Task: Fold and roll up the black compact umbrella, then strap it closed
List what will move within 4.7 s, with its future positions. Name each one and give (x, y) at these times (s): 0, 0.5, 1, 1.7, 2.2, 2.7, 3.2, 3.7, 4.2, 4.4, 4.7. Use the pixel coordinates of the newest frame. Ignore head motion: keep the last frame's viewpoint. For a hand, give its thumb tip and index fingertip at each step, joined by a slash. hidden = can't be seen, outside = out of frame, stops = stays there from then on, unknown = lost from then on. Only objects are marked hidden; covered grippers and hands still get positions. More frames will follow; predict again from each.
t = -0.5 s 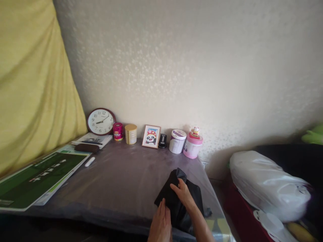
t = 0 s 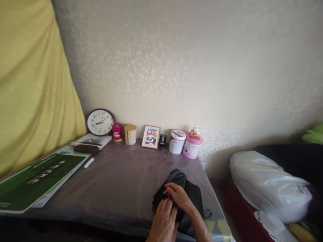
left hand: (176, 224)/(177, 206) (167, 221)/(173, 201) (164, 227)/(170, 200) (165, 233)/(169, 200) (163, 236)/(169, 200) (167, 234)/(168, 201) (175, 228)/(176, 207) (166, 225)/(171, 199) (164, 231)/(170, 200) (164, 233)/(170, 199) (163, 227)/(169, 197)
right hand: (167, 186)/(164, 187) (171, 190)/(166, 187) (176, 172)/(173, 171) (202, 201)/(200, 203) (192, 193)/(190, 192) (172, 180)/(173, 178) (168, 182)/(166, 182) (170, 194)/(165, 192) (174, 173)/(170, 172) (190, 175)/(188, 173) (202, 191)/(198, 194)

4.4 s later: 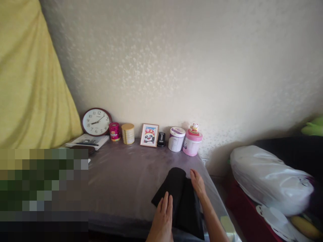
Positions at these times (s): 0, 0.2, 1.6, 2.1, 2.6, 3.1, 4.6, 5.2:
left hand: (166, 233)/(171, 197) (164, 227)/(170, 195) (168, 235)/(171, 201) (163, 224)/(165, 203) (171, 223)/(174, 198) (170, 222)/(171, 197) (161, 229)/(166, 195) (164, 233)/(168, 199)
right hand: (191, 172)/(188, 171) (204, 188)/(200, 191) (179, 168)/(179, 168) (173, 170)/(174, 169) (168, 182)/(165, 184) (173, 173)/(169, 172) (193, 177)/(189, 181) (174, 170)/(174, 170)

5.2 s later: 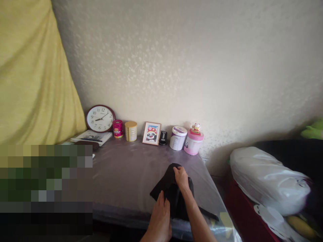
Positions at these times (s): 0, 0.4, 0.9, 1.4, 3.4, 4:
black compact umbrella: (174, 190) (172, 191) (173, 190) (173, 191) (179, 193) (180, 194)
left hand: (166, 225)/(170, 194) (164, 217)/(166, 200) (163, 227)/(170, 193) (159, 222)/(168, 190) (164, 220)/(165, 189) (167, 223)/(166, 190)
right hand: (175, 167)/(175, 167) (171, 171)/(170, 172) (170, 183)/(165, 183) (181, 169)/(178, 165) (189, 206)/(187, 199) (194, 186)/(194, 187)

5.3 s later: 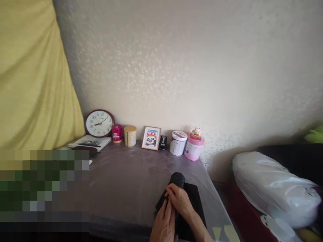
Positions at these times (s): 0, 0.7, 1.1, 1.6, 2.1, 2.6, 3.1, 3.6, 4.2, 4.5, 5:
left hand: (173, 231)/(175, 204) (166, 233)/(170, 204) (168, 237)/(170, 203) (162, 241)/(167, 203) (164, 241)/(169, 204) (166, 230)/(169, 211) (167, 231)/(172, 209) (168, 231)/(170, 202) (170, 229)/(167, 201) (168, 237)/(167, 201) (166, 237)/(166, 201)
right hand: (169, 188)/(165, 193) (174, 174)/(170, 175) (201, 192)/(198, 193) (190, 194)/(188, 191) unknown

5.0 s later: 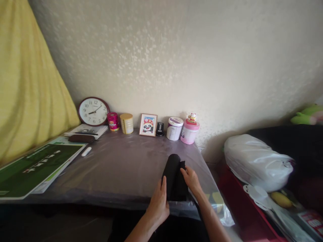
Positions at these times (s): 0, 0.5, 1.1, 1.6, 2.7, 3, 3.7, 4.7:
right hand: (182, 168)/(181, 168) (172, 164)/(173, 161) (170, 164)/(168, 162) (168, 166)/(166, 162) (184, 169)/(185, 167) (184, 167)/(183, 168) (175, 158)/(173, 160) (165, 163)/(162, 167)

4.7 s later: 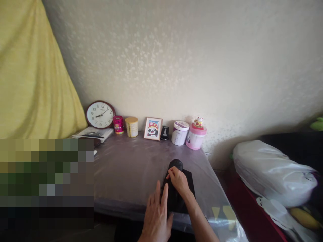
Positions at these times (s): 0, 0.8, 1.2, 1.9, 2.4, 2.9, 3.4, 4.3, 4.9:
left hand: (166, 212)/(167, 185) (168, 212)/(173, 189) (166, 212)/(170, 188) (168, 213)/(169, 187) (168, 214)/(169, 186) (167, 215)/(169, 186) (168, 215)/(168, 184) (166, 212)/(165, 182) (165, 213)/(164, 184)
right hand: (171, 171)/(168, 174) (170, 173)/(167, 177) (172, 178)/(167, 177) (194, 167)/(192, 166) (195, 181)/(193, 181) (191, 180)/(190, 181) (188, 178)/(188, 178) (180, 169)/(179, 171) (174, 169)/(175, 167)

